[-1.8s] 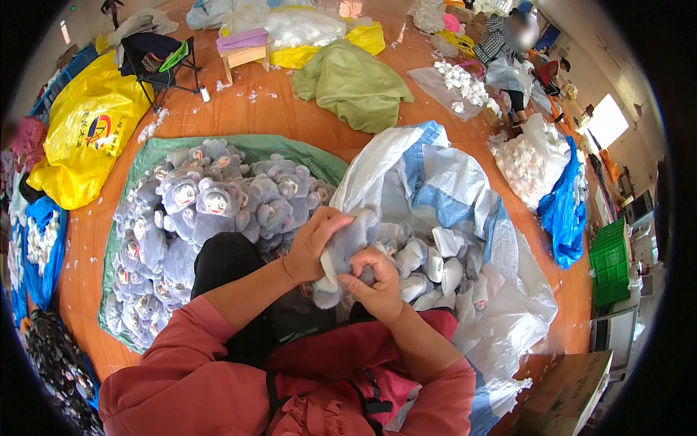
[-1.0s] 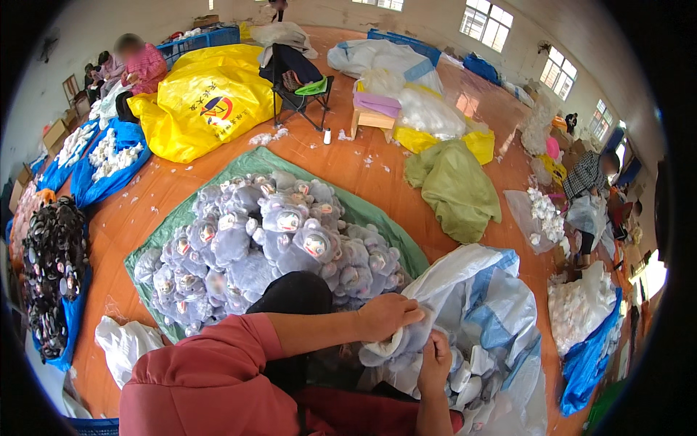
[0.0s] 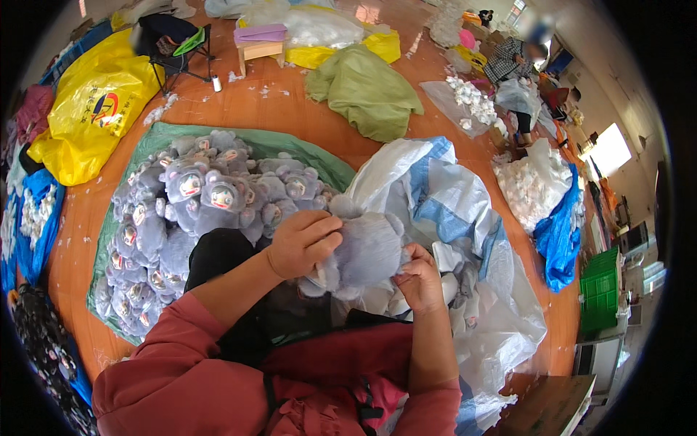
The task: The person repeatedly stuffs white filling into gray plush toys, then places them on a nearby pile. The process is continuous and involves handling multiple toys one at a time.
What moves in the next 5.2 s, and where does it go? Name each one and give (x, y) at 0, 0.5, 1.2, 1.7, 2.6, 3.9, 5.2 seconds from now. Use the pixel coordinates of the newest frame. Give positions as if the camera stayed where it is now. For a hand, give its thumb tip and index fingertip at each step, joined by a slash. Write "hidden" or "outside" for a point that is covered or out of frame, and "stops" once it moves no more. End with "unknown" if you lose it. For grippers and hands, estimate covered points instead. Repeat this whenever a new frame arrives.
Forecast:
gray plush doll: (355, 251) (357, 248) (364, 281) (341, 271) (348, 288) (338, 274) (345, 278)
left hand: (331, 248)/(339, 238) (330, 252)/(334, 244) (344, 263)/(350, 258) (326, 247)/(333, 238) (342, 273)/(349, 258) (332, 253)/(343, 244) (345, 261)/(349, 247)
right hand: (402, 266)/(404, 253) (422, 238)/(415, 228) (396, 238)/(385, 246) (358, 263)/(360, 251) (362, 265)/(361, 263) (355, 265)/(359, 257) (373, 263)/(372, 256)

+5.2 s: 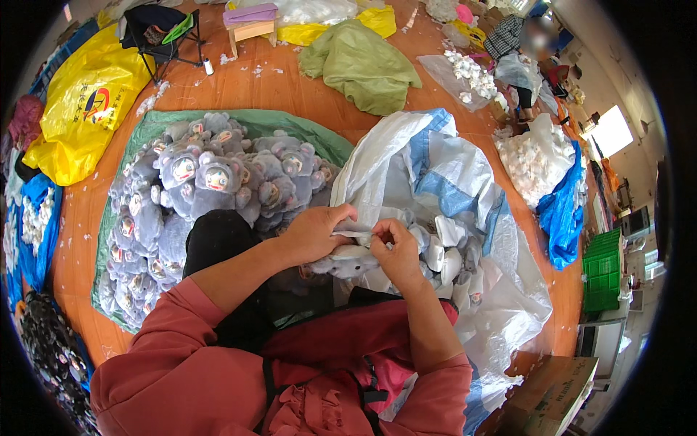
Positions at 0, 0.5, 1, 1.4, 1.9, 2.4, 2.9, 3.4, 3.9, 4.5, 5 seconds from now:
gray plush doll: (346, 255) (339, 253) (329, 257) (333, 262) (328, 262) (342, 261) (348, 259) (350, 266) (353, 261) (354, 265) (351, 269)
left hand: (345, 237)/(349, 223) (346, 237)/(351, 221) (334, 243)/(349, 228) (335, 246)/(346, 232) (329, 247)/(340, 236) (344, 250)/(349, 235) (345, 241)/(353, 231) (344, 248)/(355, 240) (347, 244)/(357, 235) (341, 248)/(349, 236) (342, 250)/(355, 242)
right hand: (374, 239)/(374, 232) (365, 240)/(359, 232) (348, 251)/(350, 249) (346, 247)/(349, 244) (341, 259)/(345, 251) (356, 245)/(360, 241) (356, 247)/(361, 244) (358, 259)/(364, 255) (367, 253)/(371, 250) (362, 249)/(368, 244) (358, 255)/(367, 246)

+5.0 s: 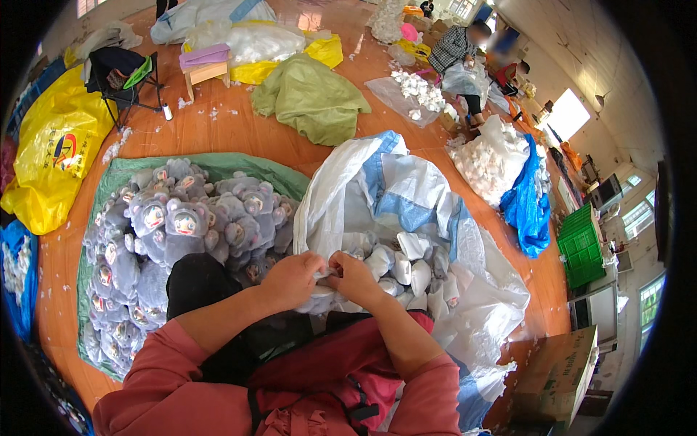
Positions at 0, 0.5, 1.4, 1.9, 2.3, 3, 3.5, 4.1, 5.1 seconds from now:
gray plush doll: (321, 294) (317, 295) (328, 297) (325, 285) (329, 278) (130, 207) (131, 247) (133, 253) (133, 253)
left hand: (310, 278)/(320, 268) (302, 277)/(310, 271) (310, 295)/(314, 277) (311, 278)/(312, 260) (319, 289)/(315, 265) (120, 216)/(121, 214) (137, 251)/(118, 251) (167, 226)/(148, 204) (325, 260)/(328, 229)
right hand: (326, 281)/(333, 271) (330, 292)/(335, 281) (335, 275)/(338, 266) (375, 248)/(359, 240) (344, 266)/(352, 236) (436, 243)/(439, 233) (373, 330)/(378, 325) (371, 335)/(380, 330) (396, 248)/(411, 227)

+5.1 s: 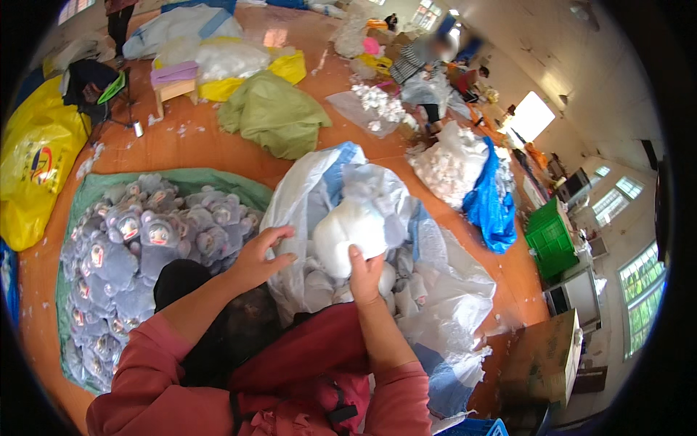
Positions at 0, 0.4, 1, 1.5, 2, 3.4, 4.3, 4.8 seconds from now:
gray plush doll with white lining: (355, 223) (294, 251) (279, 294) (297, 285) (306, 282) (313, 265) (301, 247) (282, 262)
left hand: (289, 260)/(290, 232) (288, 264)/(279, 228) (284, 261)/(294, 264) (294, 273)/(295, 266) (304, 278)/(300, 250) (320, 297)/(337, 271) (299, 262)/(297, 229) (276, 251)/(273, 230)
right hand: (354, 245)/(367, 226) (296, 269)/(309, 242) (297, 293)/(301, 262) (303, 274)/(310, 252) (304, 274)/(309, 247) (311, 256)/(314, 250) (309, 254)/(318, 239) (288, 267)/(292, 255)

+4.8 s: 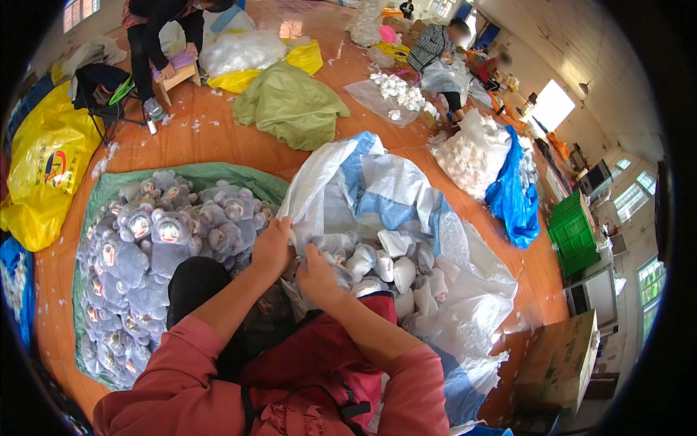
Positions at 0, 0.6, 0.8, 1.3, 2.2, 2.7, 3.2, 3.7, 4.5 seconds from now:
gray plush doll with white lining: (296, 259) (303, 254) (303, 243) (300, 257) (292, 271) (284, 290) (292, 287) (298, 279) (286, 289)
left hand: (290, 247)/(287, 226) (291, 247)/(293, 225) (286, 237)/(286, 217) (294, 257)/(295, 227) (276, 267)/(285, 261) (281, 278)/(291, 270) (281, 275)/(301, 267) (279, 275)/(296, 264) (285, 285)/(297, 279)
right hand: (301, 264)/(306, 252) (308, 268)/(313, 257) (299, 275)/(304, 264) (309, 266)/(317, 255) (325, 263)/(324, 256) (308, 289)/(303, 288) (327, 273)/(336, 286) (332, 273)/(333, 285) (308, 275)/(310, 276)

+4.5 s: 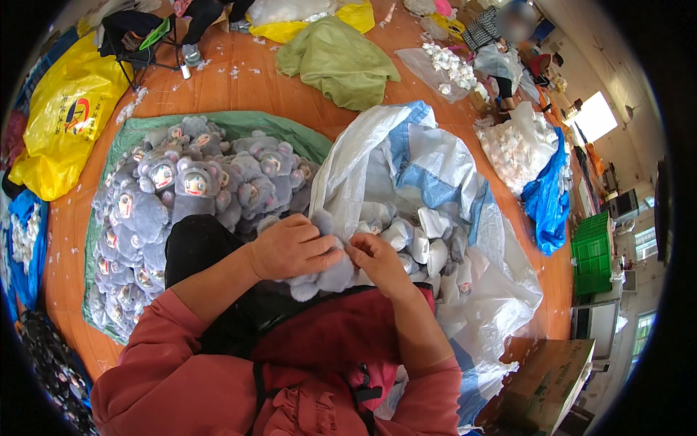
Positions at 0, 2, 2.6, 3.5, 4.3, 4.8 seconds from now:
gray plush doll with white lining: (320, 262) (323, 219) (341, 247) (328, 219) (331, 234) (334, 215)
left hand: (321, 259)/(337, 254) (300, 217)/(301, 191) (331, 237)/(323, 212) (315, 216)/(312, 194) (321, 234)/(320, 208) (310, 212)/(309, 186)
right hand: (346, 248)/(347, 249) (381, 227)/(378, 220) (365, 239)/(360, 220) (365, 235)/(367, 223) (349, 254)/(343, 242) (384, 232)/(385, 229)

